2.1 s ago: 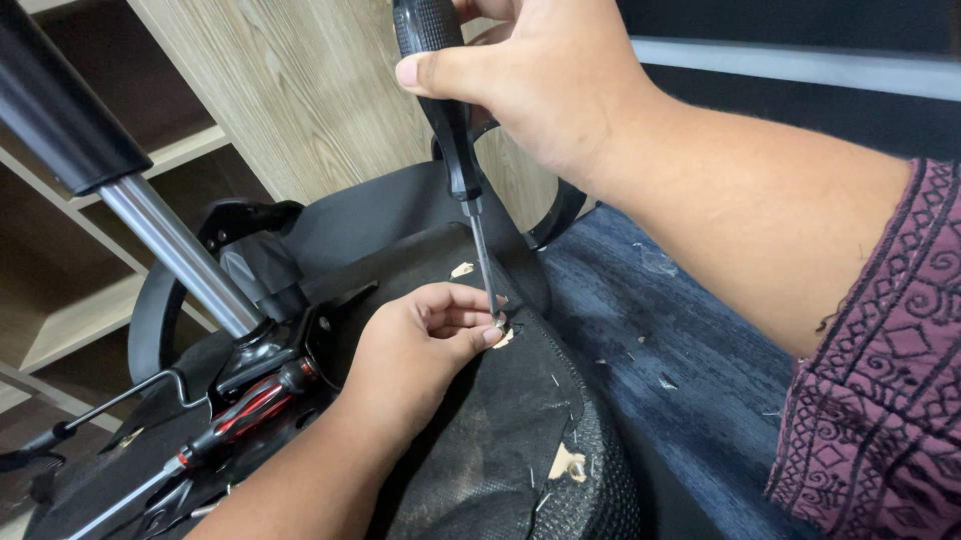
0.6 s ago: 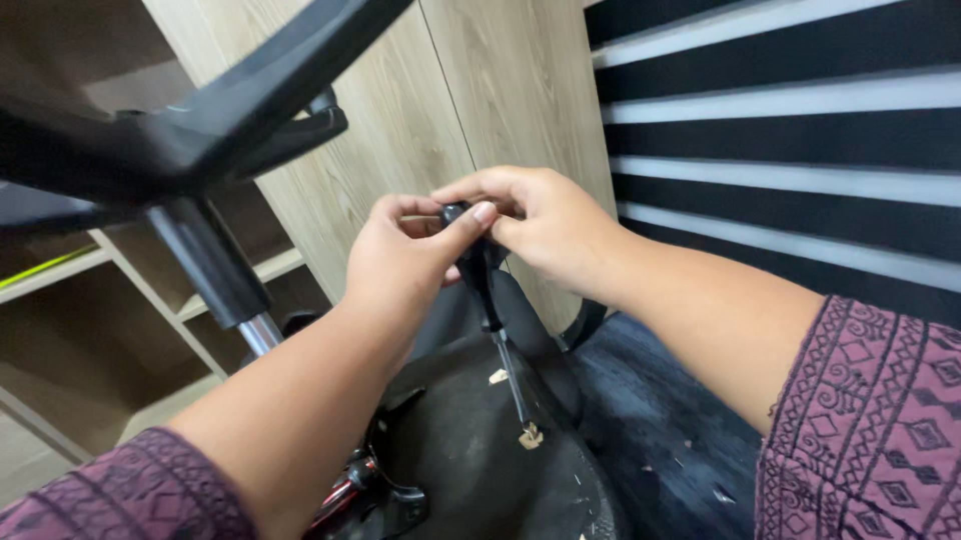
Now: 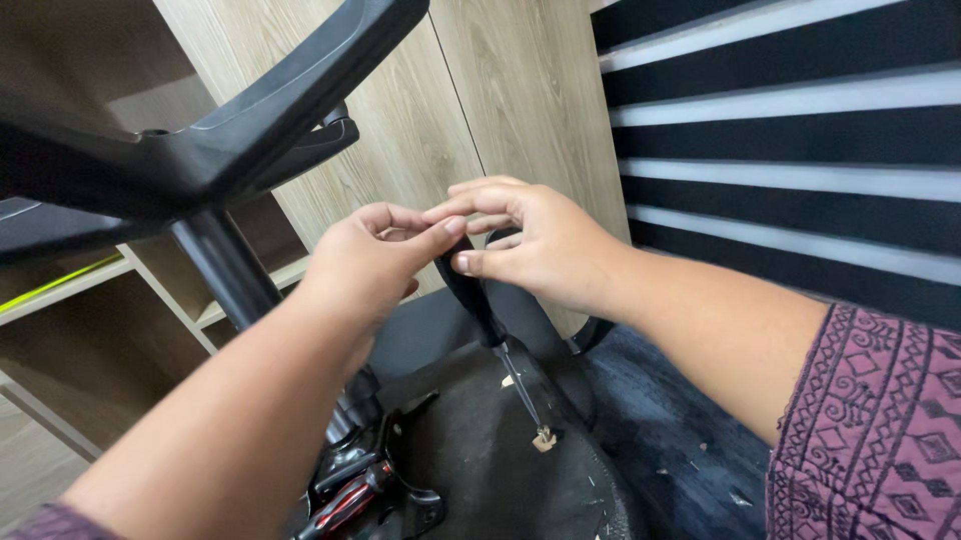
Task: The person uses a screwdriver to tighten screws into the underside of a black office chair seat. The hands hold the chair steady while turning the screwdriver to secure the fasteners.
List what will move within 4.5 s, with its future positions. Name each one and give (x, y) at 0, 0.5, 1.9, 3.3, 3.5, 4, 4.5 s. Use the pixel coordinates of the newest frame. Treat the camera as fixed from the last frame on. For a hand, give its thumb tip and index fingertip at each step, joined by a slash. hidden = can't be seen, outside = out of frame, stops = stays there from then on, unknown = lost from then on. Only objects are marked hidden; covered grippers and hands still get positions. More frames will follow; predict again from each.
black-handled screwdriver: (482, 314) (484, 320) (495, 332) (445, 347) (446, 349) (423, 363) (417, 357)
left hand: (457, 224)/(437, 230) (463, 234)/(453, 222) (464, 256)/(447, 241) (430, 300)/(397, 271) (434, 309)/(400, 274) (419, 319)/(380, 282) (400, 317)/(360, 280)
right hand: (447, 268)/(421, 222) (457, 279)/(420, 235) (477, 323)/(464, 259) (551, 458)/(552, 443) (548, 455)/(553, 431) (531, 447)/(547, 435) (552, 436)/(548, 427)

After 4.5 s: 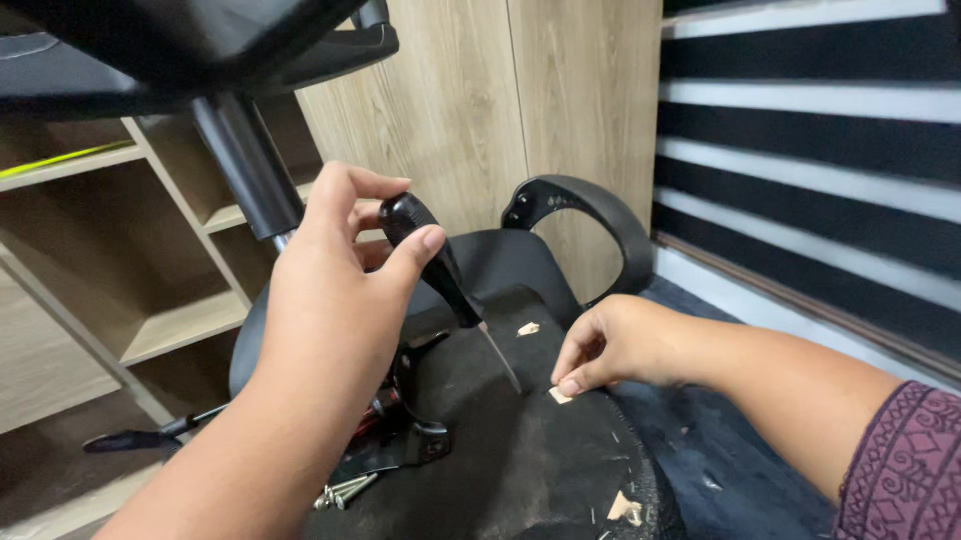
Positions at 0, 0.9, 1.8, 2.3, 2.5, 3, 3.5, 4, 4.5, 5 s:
black-handled screwdriver: (449, 287) (422, 315) (467, 281) (536, 254) (541, 260) (525, 269) (517, 272) (505, 276) (499, 280) (511, 283)
left hand: (438, 240)/(399, 194) (350, 278)/(316, 258) (447, 208)/(399, 201) (527, 164)/(511, 147) (540, 178)/(515, 168) (513, 186)/(494, 173) (498, 183)/(480, 155) (476, 181)/(466, 175) (460, 199)/(459, 184) (482, 210)/(467, 192)
right hand: (564, 394)/(560, 385) (574, 389)/(561, 391) (571, 394)/(554, 395) (559, 387)/(559, 383) (561, 392)/(565, 386) (562, 399)/(559, 394) (564, 406)/(566, 398) (559, 406)/(564, 396) (564, 409)/(573, 395) (568, 416)/(582, 398)

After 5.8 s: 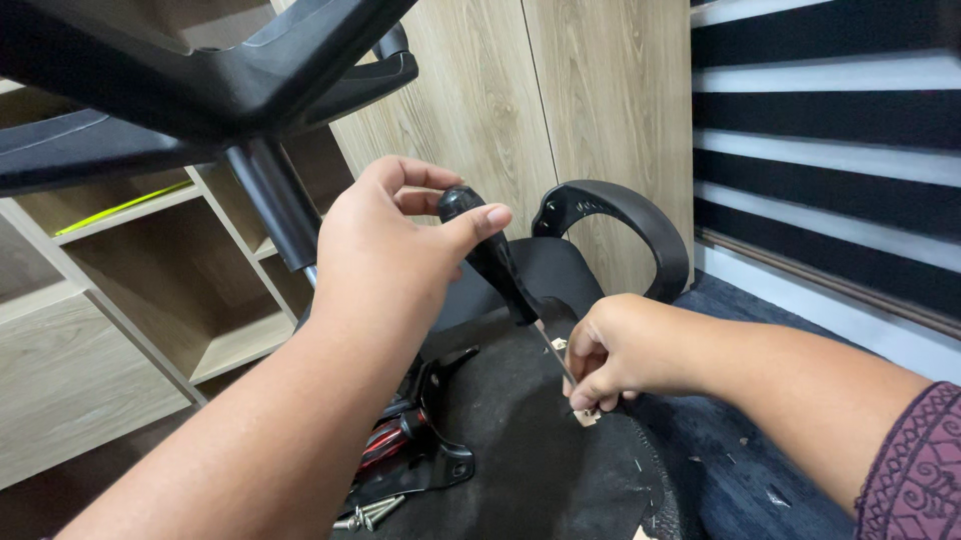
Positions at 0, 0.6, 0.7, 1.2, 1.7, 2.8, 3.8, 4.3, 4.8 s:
left hand: (507, 218)/(450, 192) (502, 213)/(454, 201) (493, 201)/(456, 209) (504, 184)/(487, 180) (504, 188)/(481, 192) (489, 196)/(471, 189) (486, 206)/(474, 189) (490, 204)/(473, 181) (481, 201)/(480, 189)
right hand: (571, 409)/(576, 403) (572, 406)/(587, 404) (573, 408)/(593, 403) (580, 414)/(585, 409) (576, 415)/(590, 402) (580, 415)/(591, 407) (583, 420)/(597, 413) (584, 420)/(583, 413) (580, 420)/(598, 409)

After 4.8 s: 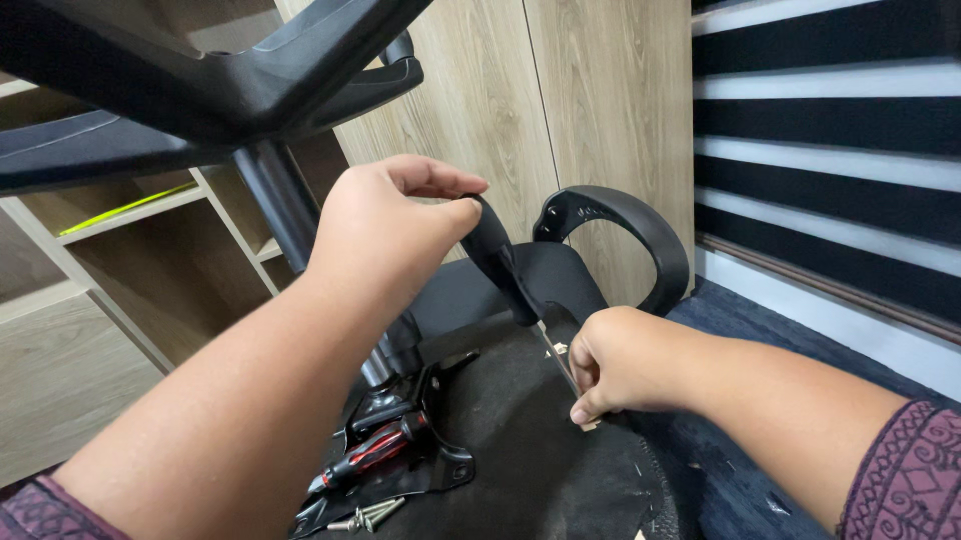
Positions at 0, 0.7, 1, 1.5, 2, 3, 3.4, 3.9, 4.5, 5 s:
left hand: (484, 205)/(483, 194) (489, 202)/(480, 193) (493, 201)/(479, 187) (513, 200)/(497, 184) (495, 204)/(486, 187) (505, 205)/(482, 189) (518, 197)/(489, 195) (512, 196)/(480, 198) (499, 201)/(473, 202) (501, 212)/(480, 201)
right hand: (581, 421)/(599, 410) (581, 419)/(590, 410) (577, 420)/(594, 407) (583, 417)/(583, 408) (584, 416)/(579, 403) (582, 418)/(594, 405) (584, 405)/(588, 404) stops

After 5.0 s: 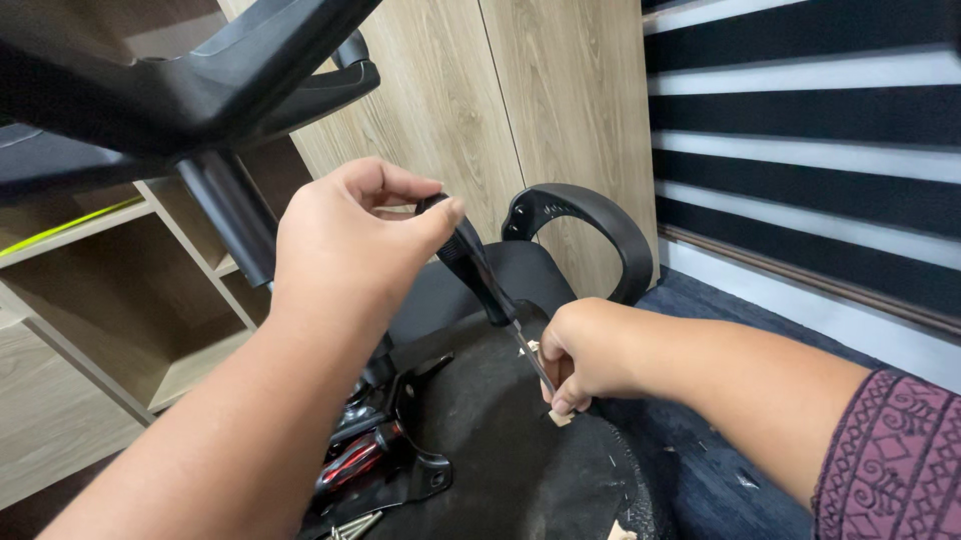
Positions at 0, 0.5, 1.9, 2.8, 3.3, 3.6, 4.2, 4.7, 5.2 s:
black-handled screwdriver: (488, 291) (489, 293) (490, 292) (498, 290) (508, 288) (514, 290) (506, 283) (497, 296) (492, 300)
small metal screw: hidden hidden (564, 407) hidden hidden hidden (576, 424) (580, 421) hidden
left hand: (455, 214)/(432, 204) (475, 210)/(442, 205) (450, 227)/(443, 192) (569, 417)/(538, 409) (569, 407)/(553, 394) (570, 408)/(556, 397) stops
right hand: (557, 412)/(555, 402) (553, 415)/(560, 404) (487, 257)/(475, 154) (444, 204)/(420, 194) (449, 206)/(439, 190) (452, 230)/(465, 205) (473, 225)/(442, 179) (433, 230)/(422, 198) (434, 218)/(424, 216)

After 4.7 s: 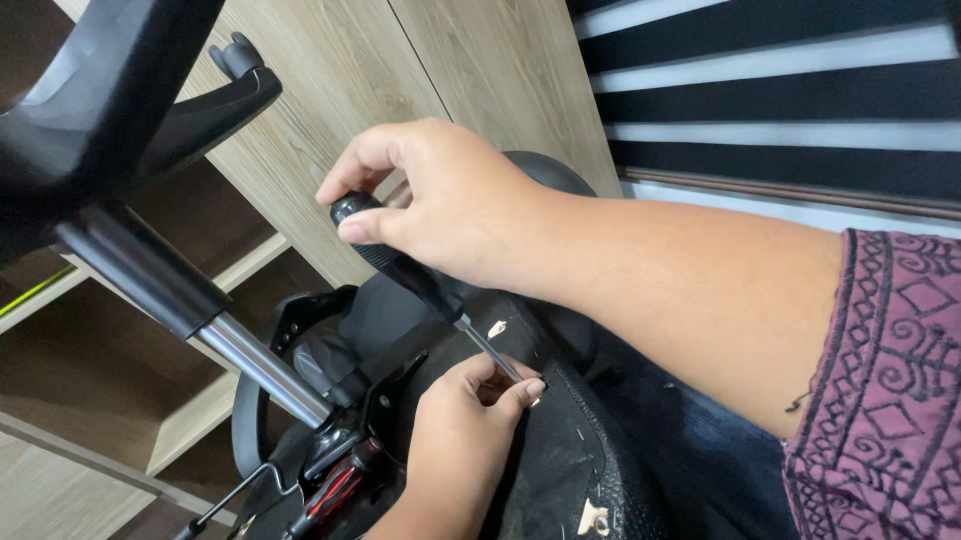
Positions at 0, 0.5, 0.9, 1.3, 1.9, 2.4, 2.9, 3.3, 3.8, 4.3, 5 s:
right hand: (339, 231)/(322, 201) (338, 219)/(330, 219) (332, 222)/(362, 194) (353, 198)/(342, 187) (352, 206)/(334, 198) (354, 221)/(341, 202) (341, 225)/(325, 202) (363, 205)/(350, 178) (350, 224)/(328, 186) (350, 215)/(331, 188) (347, 254)/(365, 197)

